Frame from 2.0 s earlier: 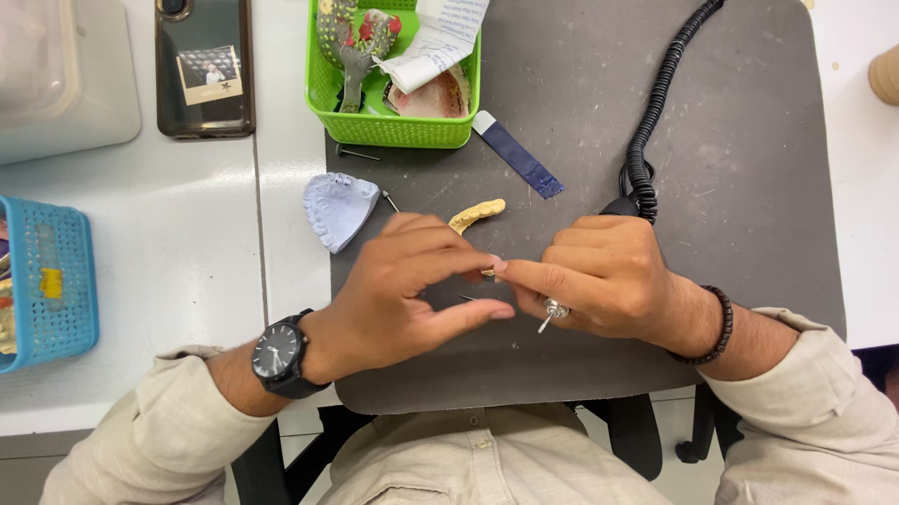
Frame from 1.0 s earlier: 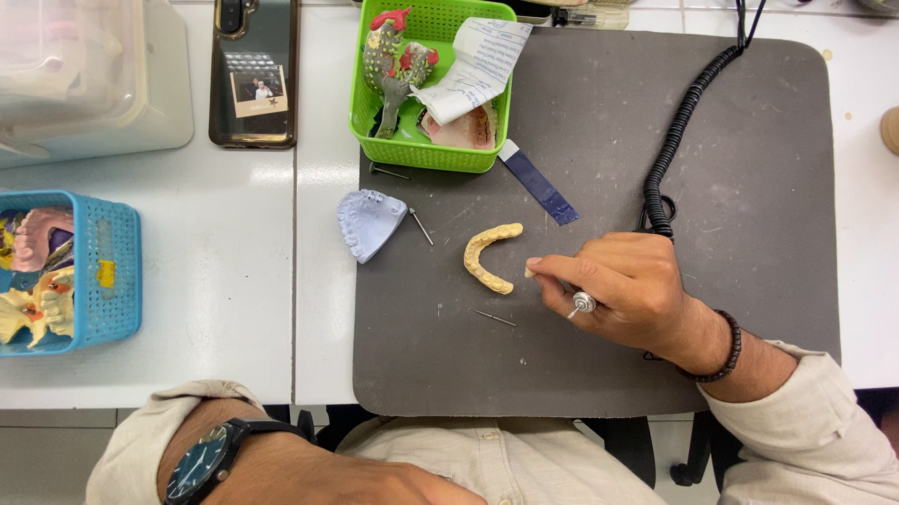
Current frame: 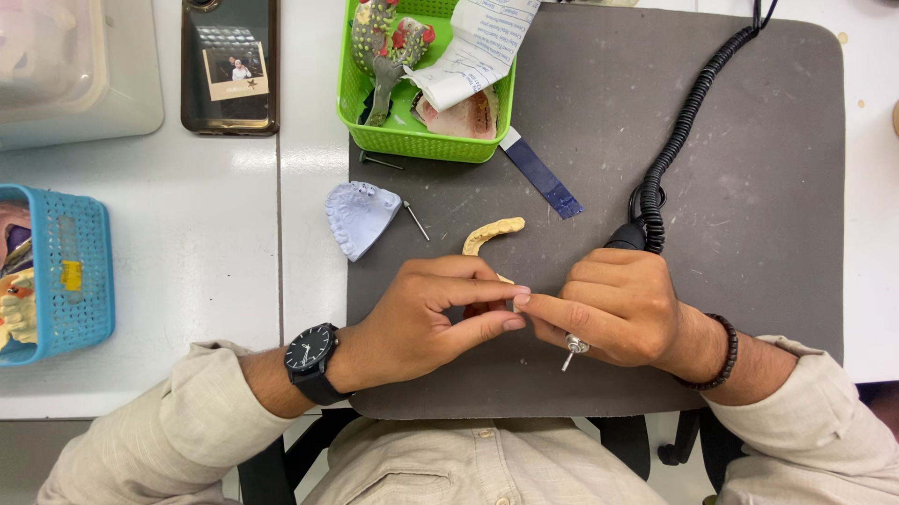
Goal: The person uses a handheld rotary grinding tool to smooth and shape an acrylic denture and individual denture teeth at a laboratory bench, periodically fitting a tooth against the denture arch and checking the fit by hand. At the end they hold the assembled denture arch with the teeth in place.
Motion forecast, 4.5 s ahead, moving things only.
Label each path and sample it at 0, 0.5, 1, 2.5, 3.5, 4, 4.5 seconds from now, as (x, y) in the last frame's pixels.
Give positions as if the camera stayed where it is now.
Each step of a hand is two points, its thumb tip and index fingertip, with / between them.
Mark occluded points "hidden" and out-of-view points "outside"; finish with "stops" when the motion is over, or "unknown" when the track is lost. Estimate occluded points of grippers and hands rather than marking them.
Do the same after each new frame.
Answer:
corded rotary grinding handpiece: (577, 342) (563, 336) (551, 351) (557, 339) (552, 348) stops
small ivory denture tooth: (517, 304) (503, 298) (496, 309) (493, 302) (498, 311) stops
left hand: (513, 325)/(526, 294) (496, 318)/(506, 288) (498, 328)/(502, 303) (485, 318)/(495, 292) (494, 330)/(502, 302) stops
right hand: (531, 310)/(524, 291) (518, 298)/(508, 287) (520, 325)/(500, 305) (518, 296)/(501, 283) (517, 321)/(503, 301) (514, 322)/(502, 301) (511, 326)/(499, 304)

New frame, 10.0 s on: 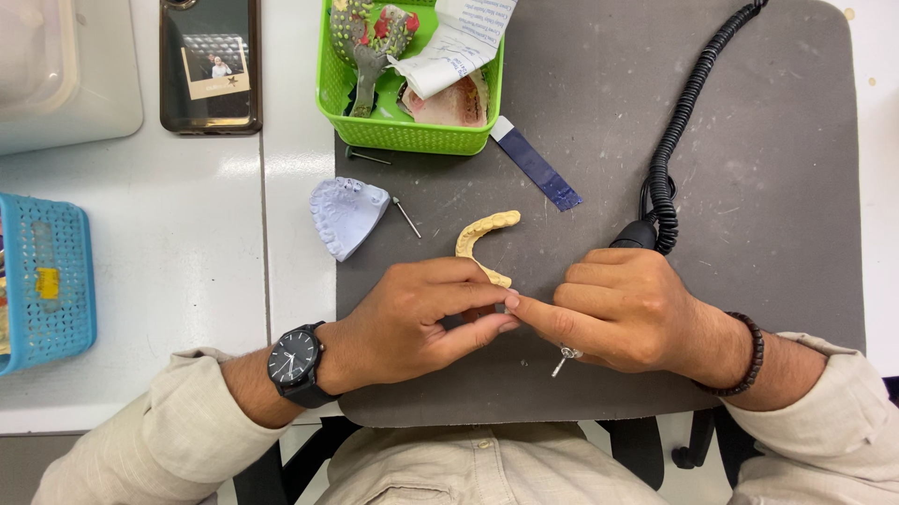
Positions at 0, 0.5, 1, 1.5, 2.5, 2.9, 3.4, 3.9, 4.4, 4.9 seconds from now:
corded rotary grinding handpiece: (572, 351) (564, 355) (551, 318) (538, 311) (538, 314) (541, 310) (543, 315) (568, 343) (571, 340) (574, 350)
small ivory denture tooth: (508, 309) (499, 311) (491, 304) (496, 312) (512, 320) (513, 320) (509, 318) (503, 297) stops
left hand: (505, 330)/(512, 300) (496, 332)/(502, 301) (484, 326)/(488, 296) (488, 334)/(491, 308) (496, 339)/(506, 315) (496, 339)/(506, 312) (496, 336)/(503, 311) (498, 312)/(514, 286) stops
right hand: (537, 319)/(514, 294) (527, 318)/(502, 296) (513, 324)/(536, 299) (487, 347)/(557, 305) (489, 360)/(567, 312) (491, 360)/(570, 314) (490, 354)/(569, 312) (526, 299)/(506, 285) (528, 300)/(517, 286) (519, 305)/(517, 291)

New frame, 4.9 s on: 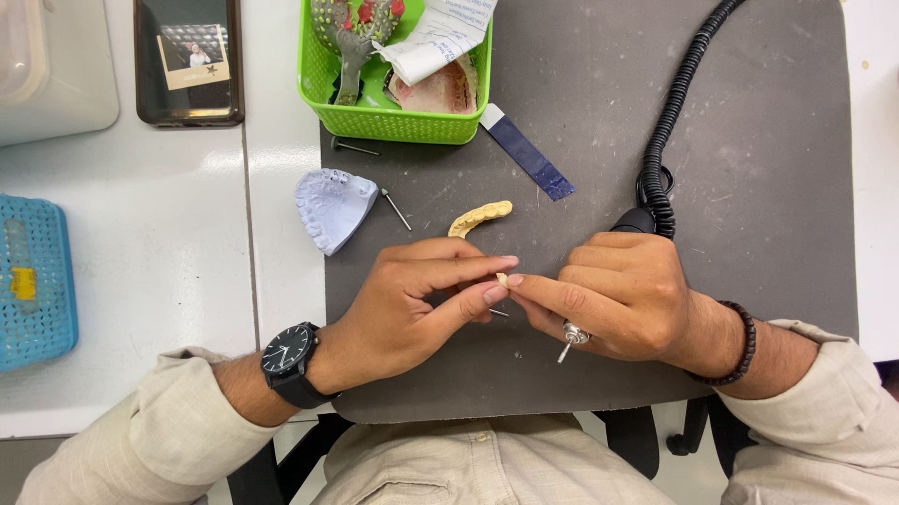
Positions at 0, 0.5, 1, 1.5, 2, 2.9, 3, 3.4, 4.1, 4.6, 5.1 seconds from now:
corded rotary grinding handpiece: (576, 332) (575, 333) (579, 330) (577, 329) (574, 331) (571, 332) (570, 335) (576, 336) (564, 326) (550, 321) (531, 316)
small ivory denture tooth: (503, 279) (508, 284) (511, 285) (510, 285) (508, 289) (512, 294) (512, 295) (513, 298) (501, 288) (484, 285) (472, 281)
left hand: (495, 290)/(517, 267) (497, 297)/(524, 273) (496, 294)/(521, 272) (499, 296)/(505, 287) (503, 303)/(501, 299) (504, 310)/(498, 303) (505, 312)/(498, 306) (505, 312)/(496, 307) (489, 302)/(514, 281) (483, 305)/(500, 272) (474, 304)/(478, 275)
right hand: (519, 289)/(517, 274) (516, 292)/(517, 277) (522, 285)/(523, 272) (522, 287)/(523, 274) (518, 295)/(519, 278) (518, 311)/(524, 287) (519, 311)/(525, 288) (521, 312)/(527, 286) (516, 285)/(500, 268) (511, 288)/(488, 268) (501, 292)/(476, 271)

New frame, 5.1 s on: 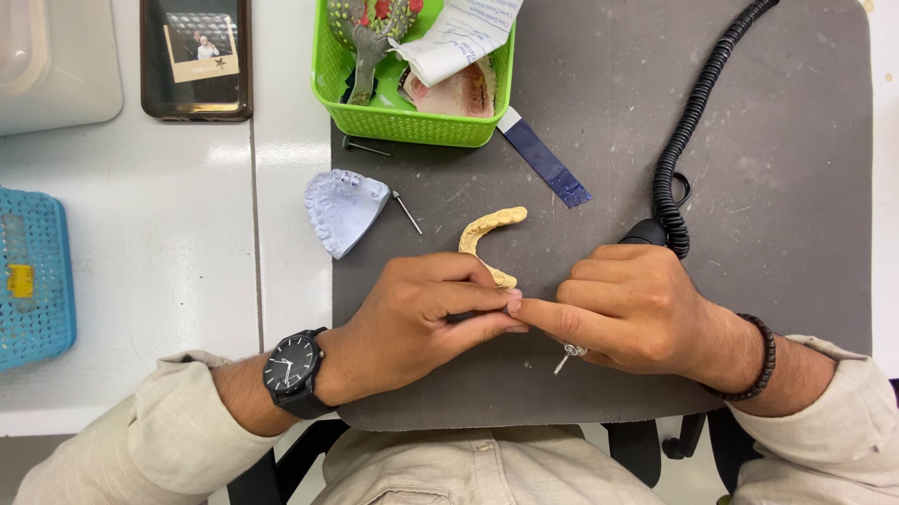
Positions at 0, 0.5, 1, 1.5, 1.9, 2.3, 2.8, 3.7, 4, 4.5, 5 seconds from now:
corded rotary grinding handpiece: (576, 348) (573, 276) (562, 265) (538, 307) (536, 311) (540, 305) (542, 308) stops
small ivory denture tooth: (511, 307) (505, 285) (505, 290) (506, 318) (507, 317) (510, 315) (511, 317) stops
left hand: (513, 331)/(517, 300) (502, 311)/(505, 281) (501, 314)/(504, 284) (489, 340)/(501, 316) stops
right hand: (540, 319)/(518, 299) (529, 260)/(547, 240) (526, 285)/(552, 252) (490, 349)/(575, 304) (489, 351)/(572, 310) (492, 349)/(575, 307) (493, 352)/(576, 311) (495, 356)/(575, 313) stops

